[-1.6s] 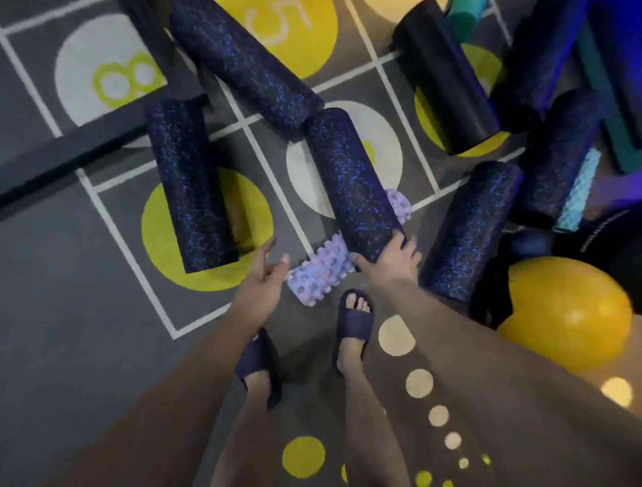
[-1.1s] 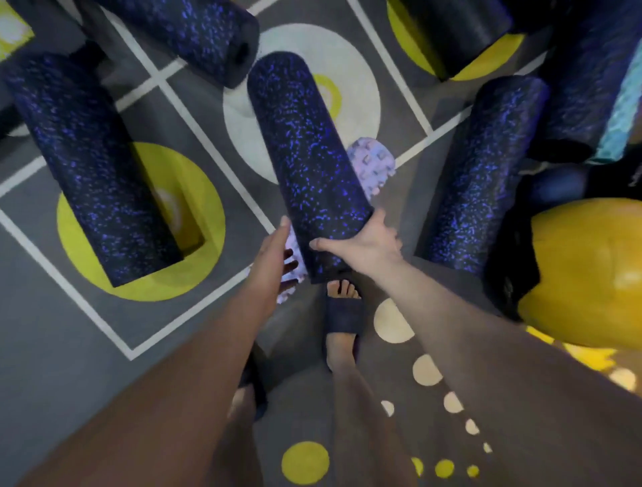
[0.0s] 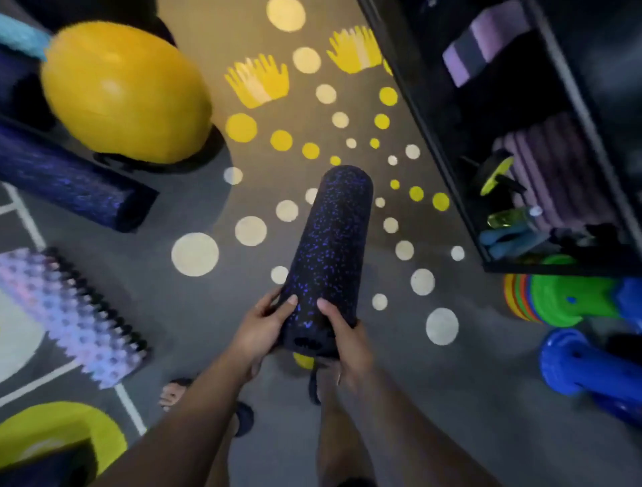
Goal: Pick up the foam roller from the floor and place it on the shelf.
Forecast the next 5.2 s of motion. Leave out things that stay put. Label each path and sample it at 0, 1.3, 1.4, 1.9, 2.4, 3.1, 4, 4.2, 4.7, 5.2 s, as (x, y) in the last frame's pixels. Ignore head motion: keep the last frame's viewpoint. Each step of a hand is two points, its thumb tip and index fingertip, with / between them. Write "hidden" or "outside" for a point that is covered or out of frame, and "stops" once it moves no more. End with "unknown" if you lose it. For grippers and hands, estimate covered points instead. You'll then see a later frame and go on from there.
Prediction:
black blue-speckled foam roller: (329, 259) hidden hidden hidden hidden (390, 267) hidden hidden hidden hidden
black blue-speckled foam roller: (65, 176) (65, 176) (50, 171) (56, 168) (51, 87) (356, 207) hidden hidden hidden hidden
black blue-speckled foam roller: (40, 470) (40, 470) (40, 470) (40, 470) (40, 470) (40, 470) (40, 470) (40, 470) outside (28, 358)
lilac knobbly foam roller: (65, 316) (65, 316) (65, 316) (65, 316) (65, 316) hidden (86, 320) (87, 317) (72, 354) (123, 287)
left hand: (297, 300)/(294, 286) (81, 210)/(76, 211) (76, 194)/(62, 199) (76, 192)/(87, 194) (104, 169)/(73, 145) (322, 224)/(330, 210) (11, 375)/outside (34, 398)/(24, 400) (10, 457)/outside outside
right hand: (313, 305)/(324, 309) (110, 226)/(132, 190) (105, 226)/(120, 177) (102, 222)/(114, 179) (127, 206)/(162, 156) (322, 235)/(351, 235) (47, 339)/(78, 294) (55, 350)/(71, 296) (56, 389)/(25, 350) (103, 309)/(83, 271)

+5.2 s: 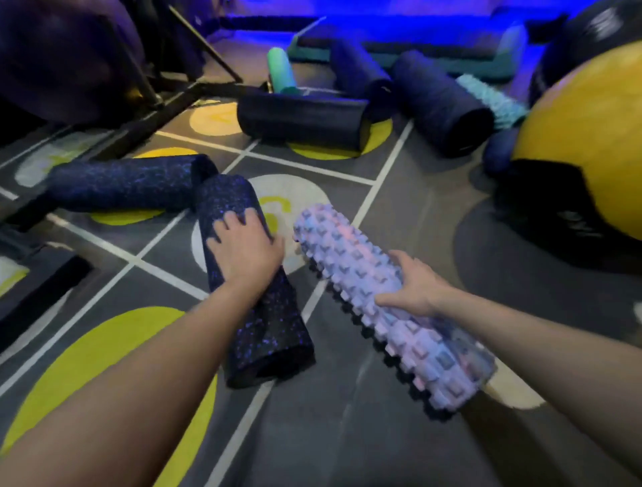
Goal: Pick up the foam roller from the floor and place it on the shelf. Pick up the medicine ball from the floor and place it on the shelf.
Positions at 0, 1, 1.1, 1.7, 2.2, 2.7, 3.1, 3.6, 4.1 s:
black blue-speckled foam roller: (253, 281) (478, 237) (490, 254) outside outside outside outside outside outside
lilac knobbly foam roller: (391, 306) (588, 329) (627, 343) outside outside outside outside outside hidden
yellow 2 kg medicine ball: (587, 151) (587, 151) (587, 151) (587, 151) (587, 151) (587, 151) (587, 151) (587, 151) (633, 155)
left hand: (274, 235)/(248, 221) (525, 247)/(434, 250) (539, 266)/(451, 264) outside outside/(550, 250) outside outside outside (636, 41)/(573, 80)
right hand: (371, 301)/(389, 251) (587, 362)/(639, 298) (637, 388)/outside outside outside outside outside outside outside

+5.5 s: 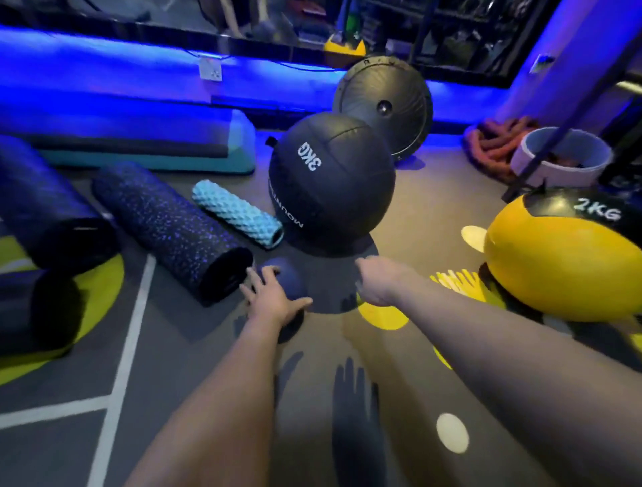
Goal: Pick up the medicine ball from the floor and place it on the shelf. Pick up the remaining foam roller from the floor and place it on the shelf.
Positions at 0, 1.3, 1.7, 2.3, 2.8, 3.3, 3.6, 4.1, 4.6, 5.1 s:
black blue-speckled foam roller: (173, 229) (187, 220) (170, 222) (178, 244) (272, 261) (343, 202) (618, 219) outside outside outside
small dark blue ball: (281, 284) (559, 324) stops
left hand: (312, 302)/(274, 274) (255, 282)/(236, 249) (231, 267)/(200, 270) (159, 262)/(169, 273) (268, 259)/(271, 282) (347, 223)/(339, 228) (624, 268)/(565, 263) outside (544, 403)/(564, 395) (253, 298)/(269, 275)
right hand: (359, 276)/(363, 271) (419, 294)/(434, 298) (312, 282)/(317, 281) (193, 287)/(241, 244) (306, 277)/(317, 264) (384, 241)/(410, 226) outside outside outside (369, 308)/(372, 300)

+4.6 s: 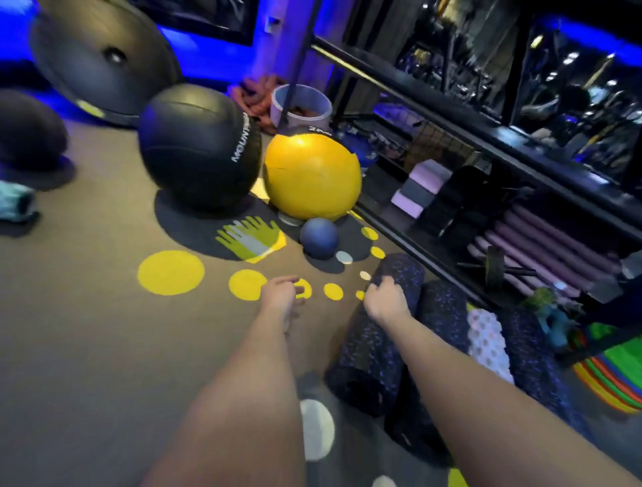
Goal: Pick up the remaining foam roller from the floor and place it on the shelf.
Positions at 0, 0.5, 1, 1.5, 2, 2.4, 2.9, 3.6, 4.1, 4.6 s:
black blue-speckled foam roller: (376, 333) hidden hidden hidden hidden hidden hidden (385, 320) (385, 320) hidden
smooth black foam roller: hidden hidden hidden hidden hidden hidden outside (339, 268) (336, 282) hidden
left hand: (290, 290)/(300, 279) outside unknown
right hand: (378, 288)/(385, 285) (124, 276)/(132, 269) outside outside outside unknown

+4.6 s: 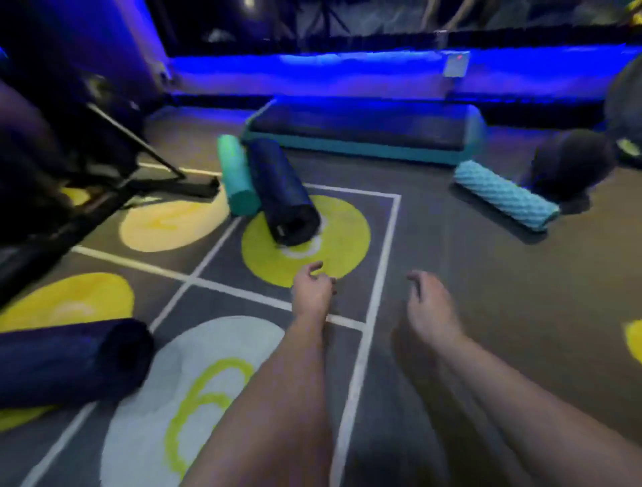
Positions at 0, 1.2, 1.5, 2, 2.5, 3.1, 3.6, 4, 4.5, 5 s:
black blue-speckled foam roller: (281, 191) (277, 185) (278, 182) (297, 185) (317, 197) (370, 218) (397, 227) (397, 227) (397, 227) hidden
smooth teal foam roller: (237, 175) (237, 175) (234, 171) (237, 170) (239, 179) (319, 178) (349, 129) (434, 135) (505, 105) outside
small light-blue textured roller: (506, 195) (506, 195) (506, 195) (506, 195) (506, 195) (506, 195) (506, 195) (494, 192) (518, 202) outside
left hand: (321, 282)/(325, 268) (235, 198)/(238, 207) (243, 184)/(234, 191) (246, 179)/(227, 182) (268, 186)/(240, 206) (330, 188)/(325, 203) (372, 135)/(363, 154) (450, 138)/(426, 137) (526, 131)/(498, 120) outside
right hand: (419, 295)/(412, 285) (257, 198)/(294, 171) (257, 199)/(293, 172) (283, 184)/(321, 178) (297, 200)/(335, 175) (347, 213)/(381, 206) (435, 185)/(458, 183) (505, 219)/(533, 191) (519, 217)/(545, 197) outside

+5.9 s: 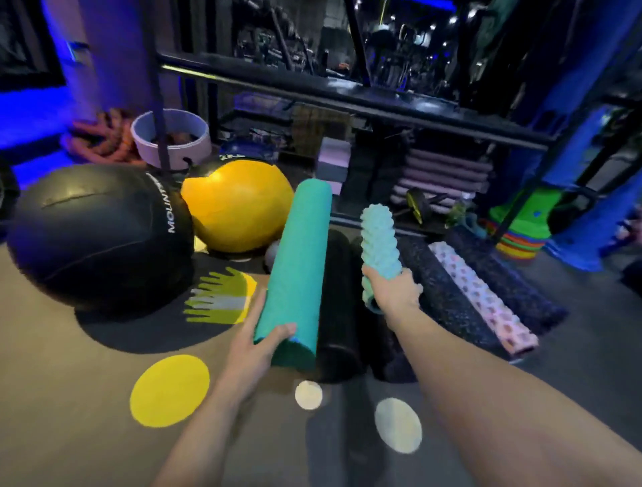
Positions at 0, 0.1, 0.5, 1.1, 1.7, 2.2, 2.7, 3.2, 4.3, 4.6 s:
black blue-speckled foam roller: hidden hidden hidden outside outside outside outside (68, 460) (356, 261) (364, 259)
smooth teal foam roller: (298, 271) (318, 267) (365, 269) stops
small light-blue textured roller: (380, 256) (400, 258) (434, 286) hidden hidden hidden hidden (435, 296) stops
small two-tone medicine ball: outside outside outside outside outside outside (157, 349) (268, 298) stops
left hand: (296, 326)/(268, 285) (330, 306)/(302, 274) (332, 303)/(320, 278) outside outside outside outside (55, 403)/outside (338, 277)/(342, 262) (360, 264)/(358, 257)
right hand: (367, 267)/(396, 275) (396, 276)/(425, 273) (430, 294)/(436, 277) outside outside outside/(16, 355) (170, 341)/(183, 307) (80, 454)/(121, 433) (363, 252)/(370, 267) (401, 270)/(390, 279)

